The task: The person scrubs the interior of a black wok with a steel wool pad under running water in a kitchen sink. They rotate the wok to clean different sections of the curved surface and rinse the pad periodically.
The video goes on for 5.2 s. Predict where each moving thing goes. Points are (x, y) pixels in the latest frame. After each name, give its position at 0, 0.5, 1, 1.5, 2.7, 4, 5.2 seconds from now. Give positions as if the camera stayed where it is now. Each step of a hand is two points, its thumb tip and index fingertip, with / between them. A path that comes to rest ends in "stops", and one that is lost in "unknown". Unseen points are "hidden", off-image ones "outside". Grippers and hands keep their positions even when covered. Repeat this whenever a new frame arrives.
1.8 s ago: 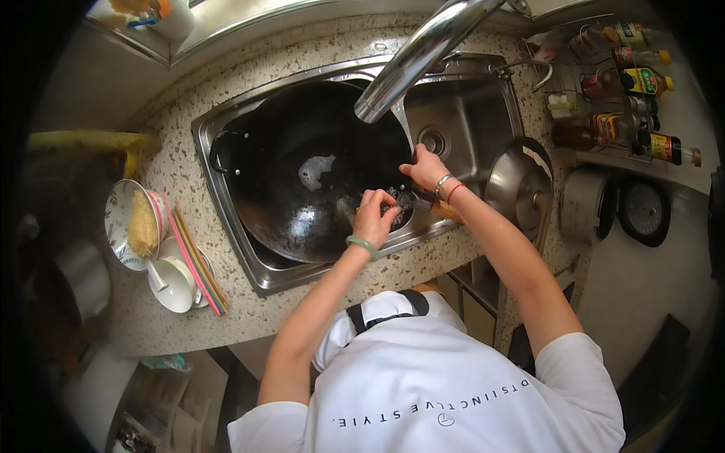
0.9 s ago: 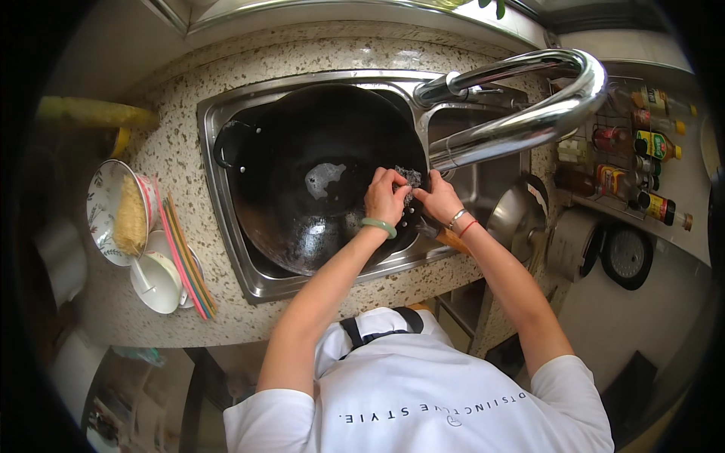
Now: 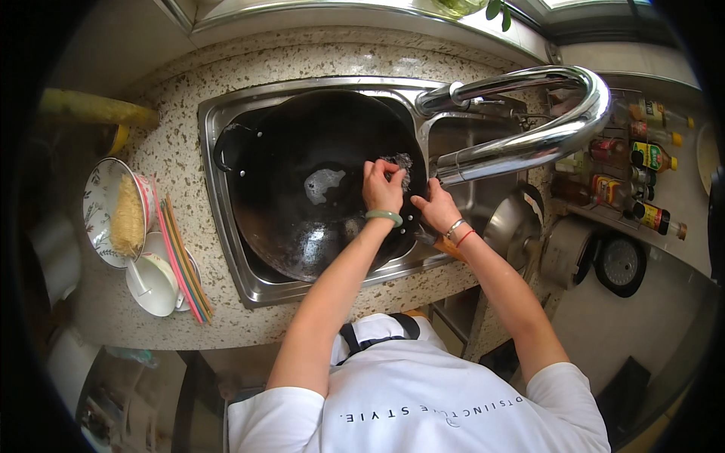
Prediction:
steel wool pad: (399, 166) (396, 162) (394, 163) (390, 160) (379, 144) hidden (406, 157)
left hand: (401, 169)/(391, 168) (399, 166)/(389, 168) (398, 167)/(388, 169) (391, 166)/(383, 166) (382, 146)/(371, 148) (398, 140)/(384, 141) (406, 159)/(399, 156)

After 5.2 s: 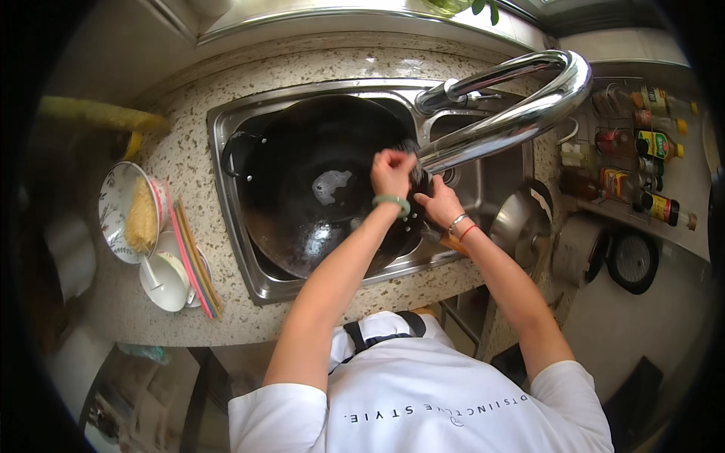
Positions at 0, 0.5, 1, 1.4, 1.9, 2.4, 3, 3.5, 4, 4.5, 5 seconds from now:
steel wool pad: (409, 156) (417, 182) (374, 181) (321, 149) (292, 152) (285, 156) (263, 165) (282, 151) (267, 156) (246, 132) (265, 118)
left hand: (410, 158)/(402, 156) (413, 173)/(407, 172) (375, 181)/(366, 180) (308, 165)/(303, 143) (226, 144)/(229, 135) (243, 148)/(236, 124) (246, 165)/(239, 156) (247, 163)/(241, 158) (248, 164)/(240, 156) stops
right hand: (416, 196)/(430, 185) (417, 197)/(431, 185) (412, 195)/(430, 186) (341, 188)/(341, 168) (293, 159)/(298, 154) (276, 172)/(279, 155) (263, 175)/(265, 168) (285, 153)/(287, 150) (266, 162)/(268, 158) (247, 143)/(251, 136) (267, 115)/(273, 112)

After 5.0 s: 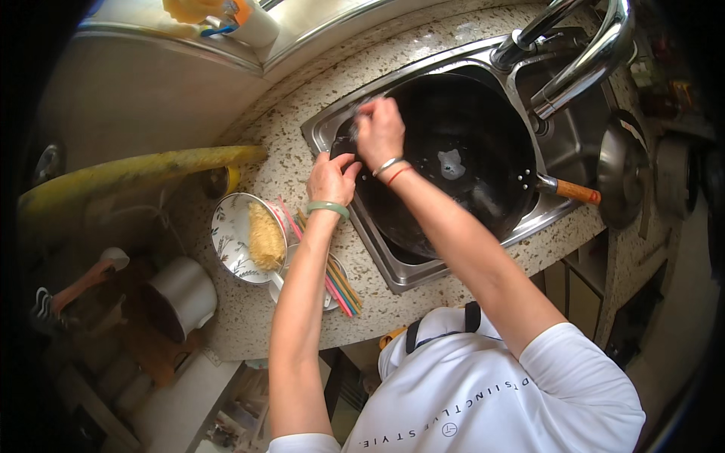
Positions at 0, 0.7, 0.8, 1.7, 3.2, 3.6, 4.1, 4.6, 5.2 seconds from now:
steel wool pad: (358, 120) (364, 153) (383, 154) (382, 152) (367, 181) (375, 168) (390, 137) (379, 152) (387, 124)
right hand: (358, 117)/(363, 112) (364, 150)/(368, 146) (386, 151)/(389, 149) (386, 153)/(385, 148) (376, 187)/(373, 184) (385, 172)/(382, 169) (394, 141)/(394, 138) (387, 155)/(386, 152) (387, 125)/(393, 121)

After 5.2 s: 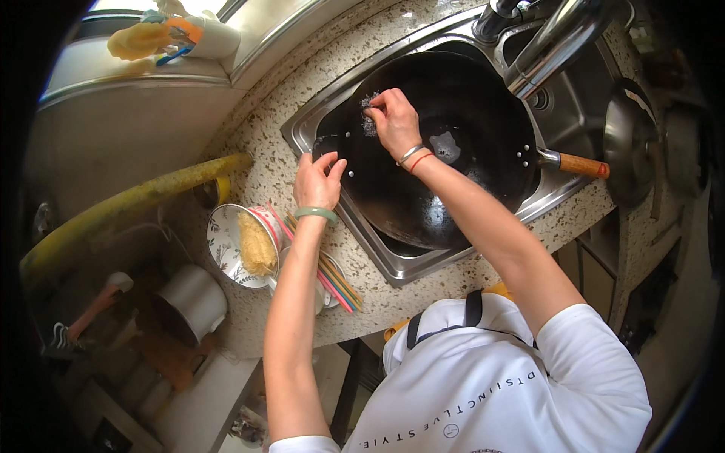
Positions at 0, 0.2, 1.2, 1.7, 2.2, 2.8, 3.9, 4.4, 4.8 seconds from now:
steel wool pad: (370, 112) (354, 162) (366, 133) (355, 148) (352, 154) (365, 145) (364, 193) (386, 153) (370, 190)
left hand: (343, 161)/(332, 157) (343, 164)/(331, 159) (345, 164)/(332, 160) (348, 176)/(331, 162) (348, 175)/(330, 160) (349, 175)/(333, 162) (348, 169)/(334, 165) stops
right hand: (370, 114)/(376, 109) (364, 159)/(362, 158) (369, 134)/(368, 131) (362, 151)/(361, 148) (366, 161)/(360, 153) (372, 150)/(367, 143) (373, 190)/(372, 186) (383, 149)/(390, 140) (383, 186)/(379, 185)

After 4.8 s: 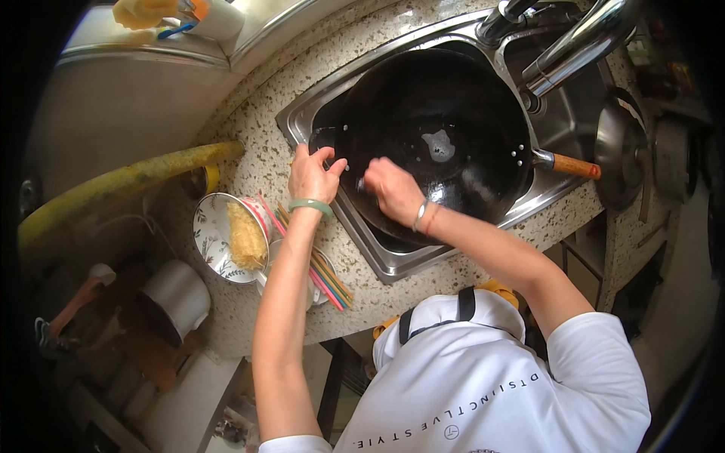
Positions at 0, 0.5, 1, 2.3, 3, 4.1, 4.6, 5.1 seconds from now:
steel wool pad: (364, 183) (370, 139) (356, 166) (360, 208) (379, 224) (349, 183) (365, 209) (397, 231)
right hand: (377, 181)/(374, 179) (380, 148)/(374, 145) (366, 168)/(364, 167) (361, 209)/(362, 205) (373, 212)/(378, 210) (353, 183)/(358, 180) (364, 204)/(367, 202) (394, 223)/(396, 220)

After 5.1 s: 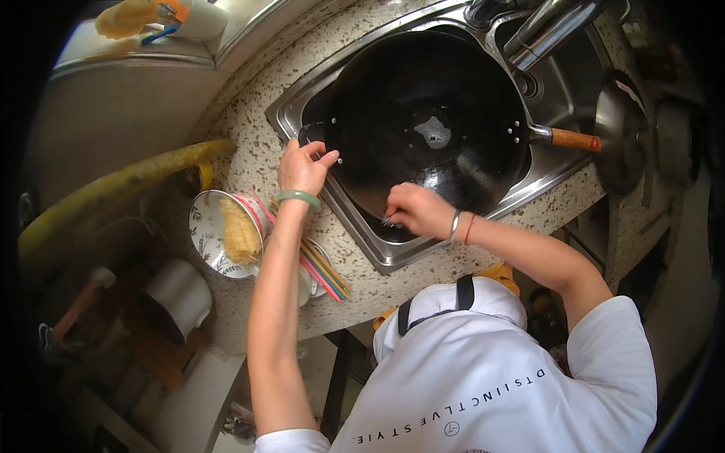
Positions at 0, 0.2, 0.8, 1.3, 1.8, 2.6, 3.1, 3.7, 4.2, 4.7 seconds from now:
steel wool pad: (392, 220) (364, 194) (377, 148) (359, 189) (376, 147) (359, 185) (356, 179) (354, 136) (378, 163) (364, 139)
right hand: (389, 212)/(391, 209) (374, 188)/(377, 182) (379, 158)/(376, 157) (369, 182)/(365, 182) (377, 151)/(375, 151) (361, 175)/(365, 174) (360, 172)/(362, 170) (354, 128)/(361, 122) (380, 172)/(379, 165) (365, 140)/(367, 139)

